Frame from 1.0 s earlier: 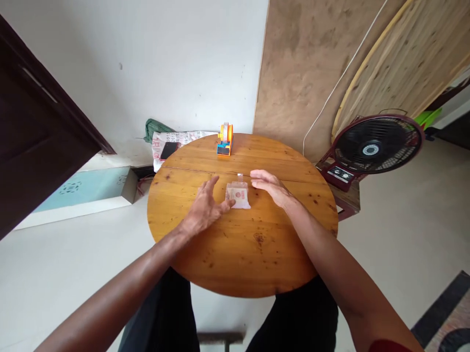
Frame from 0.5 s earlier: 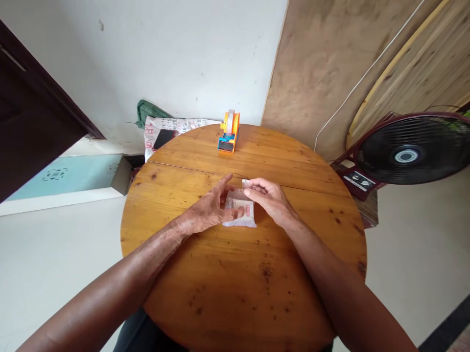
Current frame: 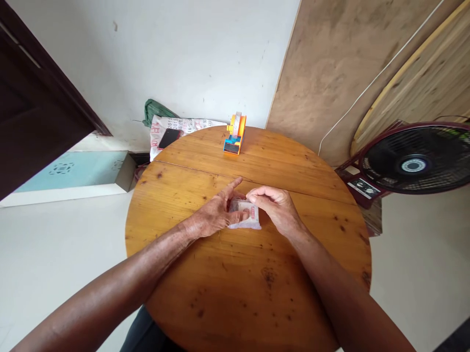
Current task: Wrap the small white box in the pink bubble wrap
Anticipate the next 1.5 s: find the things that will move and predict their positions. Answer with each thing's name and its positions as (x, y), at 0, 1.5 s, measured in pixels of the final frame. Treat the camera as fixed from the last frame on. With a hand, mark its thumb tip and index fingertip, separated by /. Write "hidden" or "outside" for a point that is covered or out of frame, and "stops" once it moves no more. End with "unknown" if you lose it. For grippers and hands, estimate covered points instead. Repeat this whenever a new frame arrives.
left hand: (251, 214)/(242, 178) (248, 211)/(251, 189)
right hand: (251, 196)/(249, 201) (255, 219)/(245, 215)

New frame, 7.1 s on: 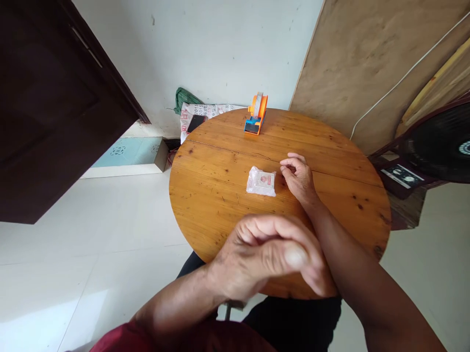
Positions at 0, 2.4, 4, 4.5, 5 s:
small white box in pink bubble wrap: (261, 182) (261, 182) (261, 182) (261, 182) (280, 176)
left hand: (305, 250)/(316, 267) (289, 219)/(287, 230) unknown
right hand: (284, 167)/(281, 166) (284, 167)/(281, 165) (284, 167)/(281, 166) (283, 169)/(279, 166) (272, 180)/(271, 176)

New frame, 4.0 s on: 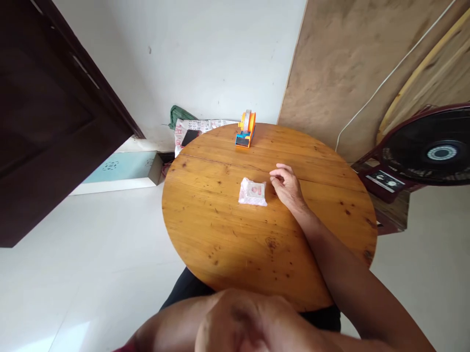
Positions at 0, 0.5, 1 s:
right hand: (275, 178)/(272, 177) (274, 179)/(271, 177) (263, 191)/(262, 187)

